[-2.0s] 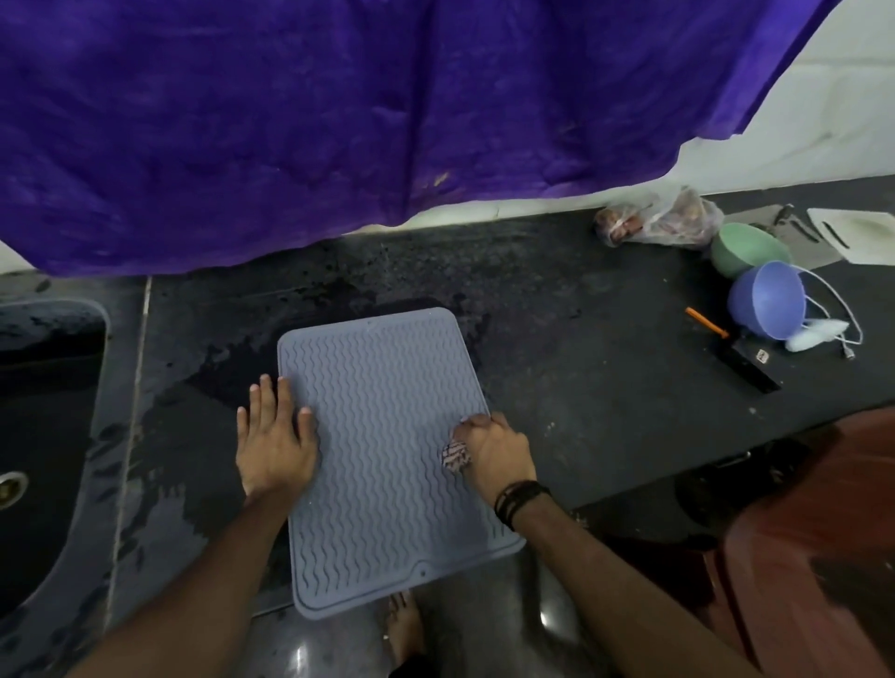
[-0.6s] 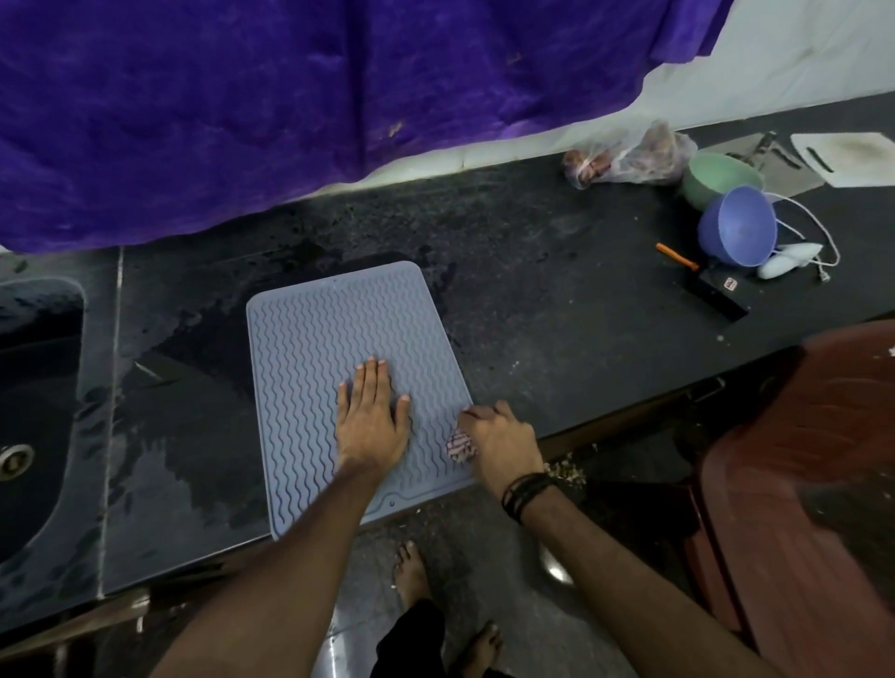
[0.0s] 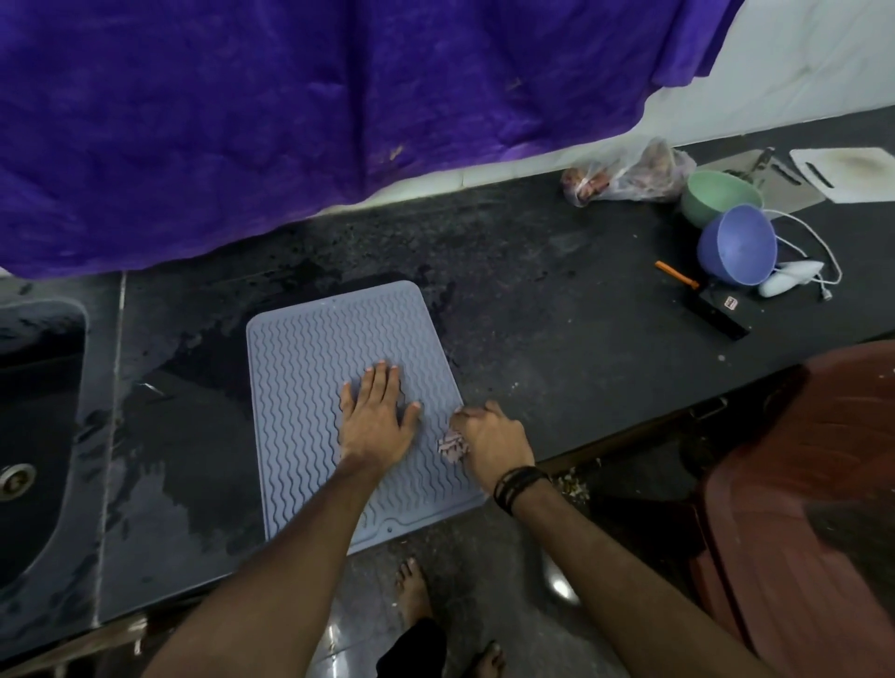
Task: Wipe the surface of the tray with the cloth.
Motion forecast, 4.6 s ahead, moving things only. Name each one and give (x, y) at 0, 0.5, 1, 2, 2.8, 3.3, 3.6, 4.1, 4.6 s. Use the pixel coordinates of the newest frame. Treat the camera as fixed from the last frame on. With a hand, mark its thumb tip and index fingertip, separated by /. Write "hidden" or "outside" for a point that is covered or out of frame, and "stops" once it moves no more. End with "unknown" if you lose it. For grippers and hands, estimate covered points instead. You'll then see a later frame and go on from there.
checkered cloth: (452, 446) (446, 422) (442, 422) (401, 320) (398, 332) (399, 325) (415, 361) (430, 377) (399, 326)
left hand: (413, 399)/(388, 363) (419, 390)/(390, 344) (417, 379)/(383, 326) (405, 367)/(374, 300) stops
right hand: (469, 440)/(456, 420) (455, 421)/(454, 408) (444, 423)/(451, 403) (411, 310)/(406, 302) (406, 325)/(399, 308) (407, 317)/(399, 303) (416, 346)/(410, 338) (438, 365)/(426, 353) (407, 318)/(401, 304)

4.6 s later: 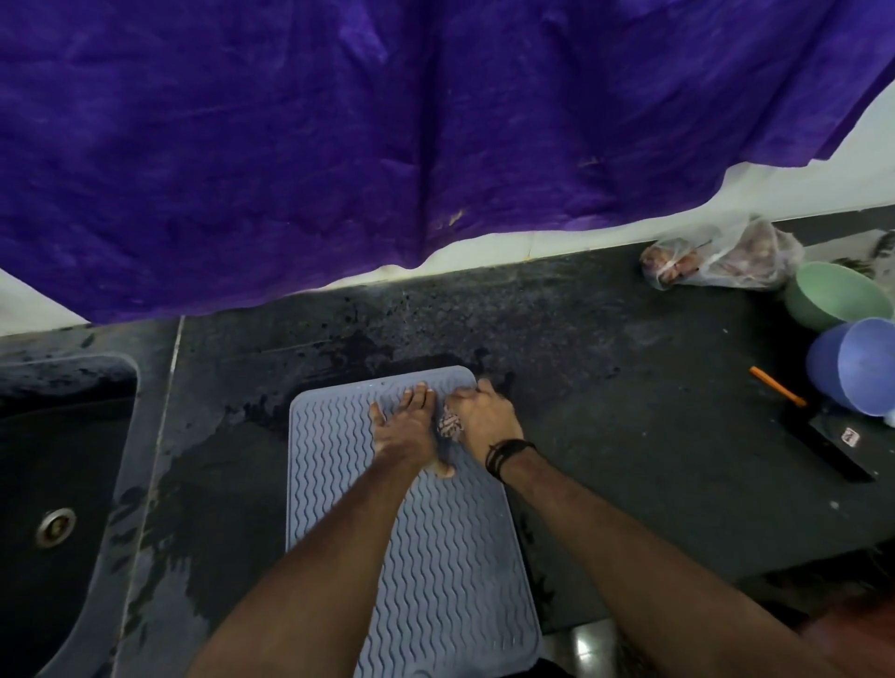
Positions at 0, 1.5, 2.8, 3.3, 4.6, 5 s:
checkered cloth: (450, 425) (467, 431) (508, 620) (531, 677) outside outside
left hand: (449, 473)/(423, 386) (449, 474)/(423, 385) (476, 554)/(489, 496) (476, 592)/(463, 534) (279, 633)/(281, 582) (276, 630)/(285, 583)
right hand: (460, 418)/(454, 399) (483, 428)/(473, 402) (521, 623)/(511, 591) outside/(532, 649) outside/(359, 677) outside

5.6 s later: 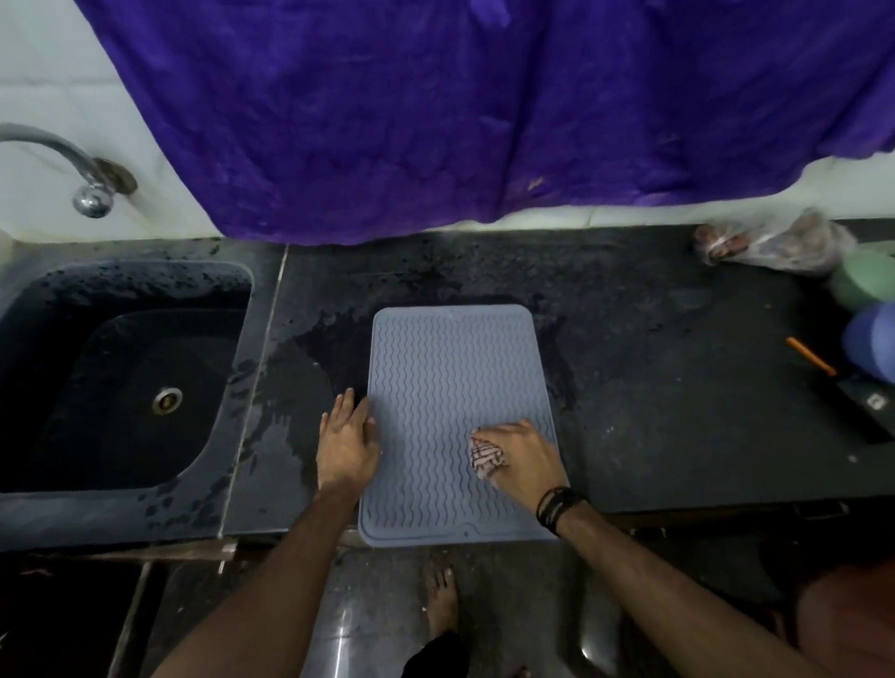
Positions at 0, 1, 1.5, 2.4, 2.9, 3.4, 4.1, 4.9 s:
checkered cloth: (487, 457) (398, 487) (397, 496) (485, 430) (438, 385) (438, 339) (447, 325) (470, 334)
left hand: (366, 418)/(363, 398) (359, 391)/(361, 367) (363, 388)/(361, 367) (368, 393)/(363, 369) (370, 364)/(364, 343) (373, 341)/(364, 321) (372, 343)/(366, 326) (362, 354)/(350, 337)
right hand: (489, 466)/(475, 435) (410, 484)/(383, 459) (405, 487)/(379, 470) (490, 438)/(482, 410) (446, 392)/(430, 359) (446, 348)/(430, 317) (458, 325)/(444, 302) (463, 316)/(462, 320)

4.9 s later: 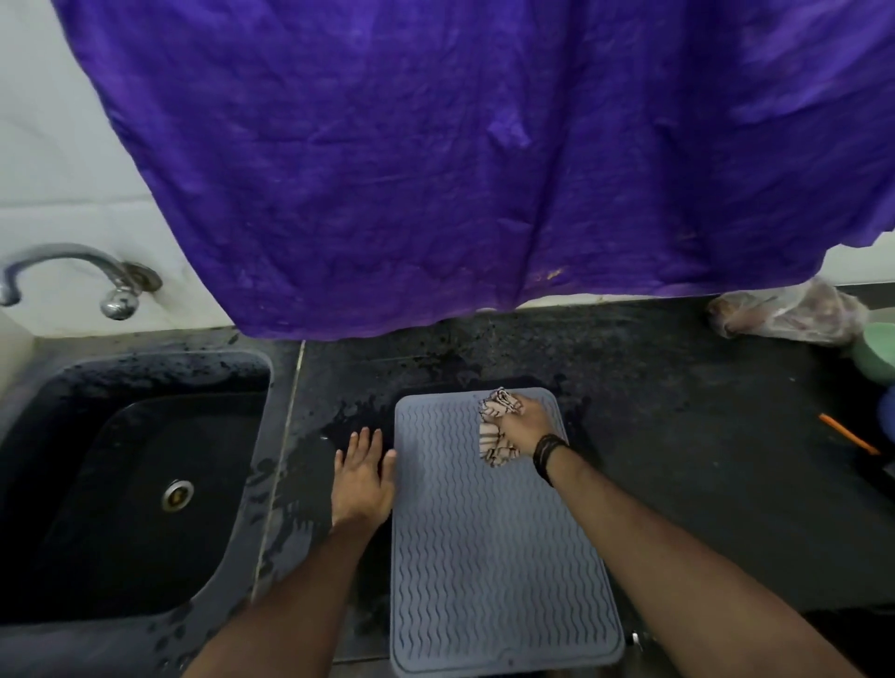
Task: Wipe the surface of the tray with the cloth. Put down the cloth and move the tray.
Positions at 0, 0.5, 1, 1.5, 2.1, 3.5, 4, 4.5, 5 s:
grey-blue ribbed tray: (492, 521) (492, 521) (492, 521) (492, 521) (492, 521) (475, 517) (419, 500) (378, 496) (374, 501)
checkered cloth: (498, 428) (492, 425) (361, 387) (284, 339) (302, 357) stops
left hand: (387, 451)/(372, 430) (400, 431)/(380, 410) (318, 416)/(303, 400) (292, 402)/(286, 385) (361, 426)/(351, 406) (386, 474)/(391, 476) (316, 456)/(316, 463) (291, 485)/(284, 475) (288, 491)/(269, 478)
right hand: (490, 409)/(489, 413) (485, 416)/(486, 409) (361, 385)/(368, 380) (301, 330)/(292, 326) (410, 389)/(426, 365) (557, 430)/(556, 447) (502, 410)/(501, 429) (449, 446)/(467, 445) (455, 469)/(466, 460)

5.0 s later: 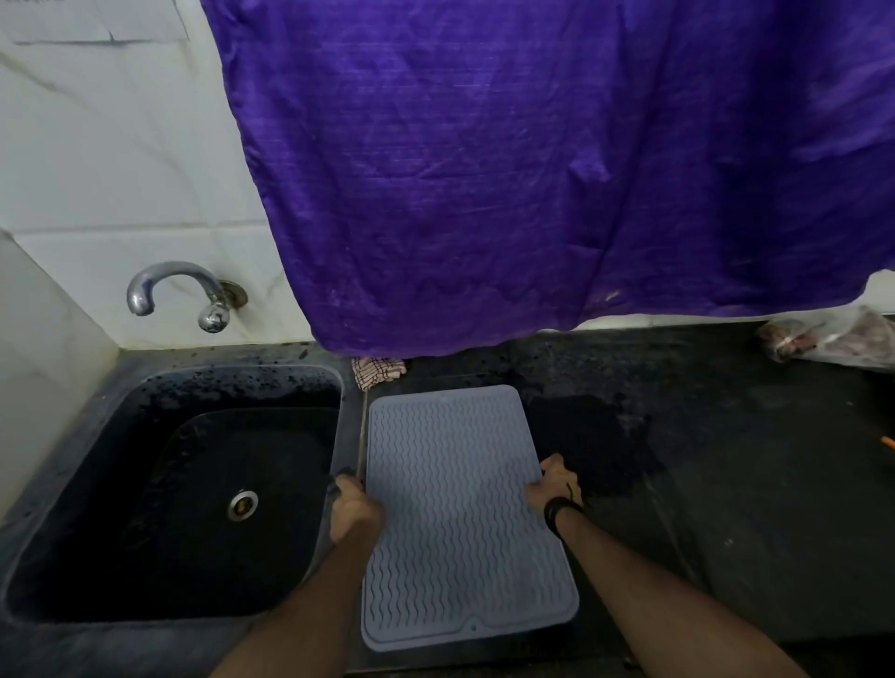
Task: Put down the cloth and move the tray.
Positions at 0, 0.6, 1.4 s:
left hand: (374, 497)/(353, 486) (404, 503)/(386, 469) (424, 496)/(394, 457)
right hand: (532, 480)/(542, 473) (526, 490)/(545, 468) (459, 483)/(470, 439)

